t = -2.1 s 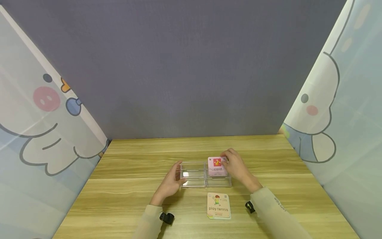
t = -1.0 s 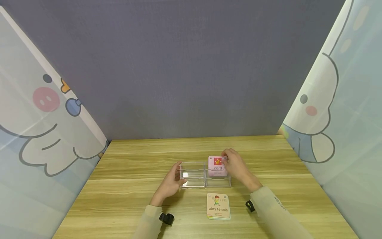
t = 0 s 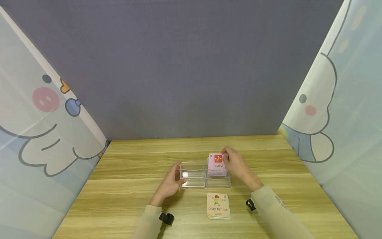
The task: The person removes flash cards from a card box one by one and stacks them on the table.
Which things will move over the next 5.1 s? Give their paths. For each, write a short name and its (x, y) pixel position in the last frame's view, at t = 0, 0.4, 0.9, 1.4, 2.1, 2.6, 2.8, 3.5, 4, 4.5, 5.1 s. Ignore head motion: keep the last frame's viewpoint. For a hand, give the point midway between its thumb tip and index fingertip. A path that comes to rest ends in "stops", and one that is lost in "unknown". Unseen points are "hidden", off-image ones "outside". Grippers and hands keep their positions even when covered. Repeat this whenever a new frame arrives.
pink "card" flash card: (218, 163) (218, 162) (218, 160) (219, 160) (219, 159) (220, 160) (220, 160) (222, 162) (221, 166) (221, 168) (220, 171)
right hand: (223, 158) (223, 157) (224, 155) (224, 155) (224, 154) (225, 155) (226, 156) (229, 158) (228, 161) (228, 164) (227, 167)

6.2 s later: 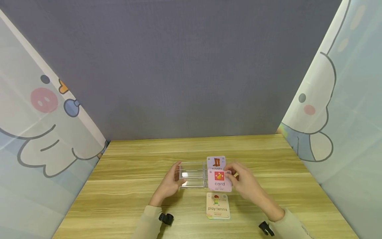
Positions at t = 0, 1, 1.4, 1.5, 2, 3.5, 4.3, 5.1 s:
pink "card" flash card: (220, 181) (218, 188) (217, 190) (217, 191) (217, 193) (217, 200) (217, 202) (217, 204)
right hand: (225, 177) (223, 185) (223, 186) (223, 187) (223, 190) (221, 195) (220, 199) (223, 196)

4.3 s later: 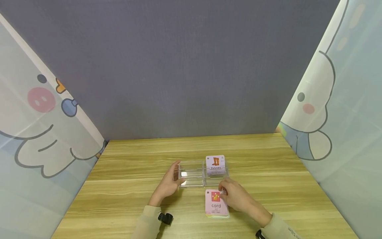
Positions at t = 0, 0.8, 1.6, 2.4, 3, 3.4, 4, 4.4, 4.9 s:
right hand: (220, 198) (222, 195) (222, 186) (221, 175) (221, 166) (221, 161) stops

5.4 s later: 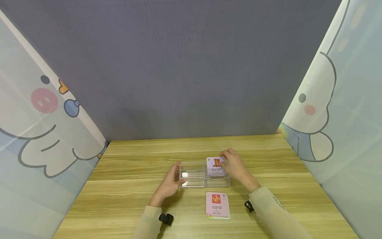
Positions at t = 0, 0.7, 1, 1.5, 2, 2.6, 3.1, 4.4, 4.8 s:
purple "boots" flash card: (216, 167) (216, 167) (216, 166) (216, 165) (218, 162) (218, 160) (218, 158) stops
right hand: (221, 163) (221, 163) (221, 162) (221, 161) (223, 159) (224, 157) (223, 154) stops

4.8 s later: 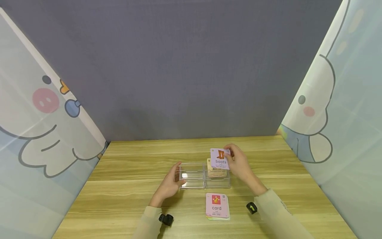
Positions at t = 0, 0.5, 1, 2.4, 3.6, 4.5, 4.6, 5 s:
purple "boots" flash card: (220, 159) (221, 160) (222, 161) (222, 172) (222, 182) (220, 191) (220, 191) (219, 196)
right hand: (225, 154) (226, 155) (228, 157) (228, 168) (227, 179) (224, 187) (224, 188) (222, 192)

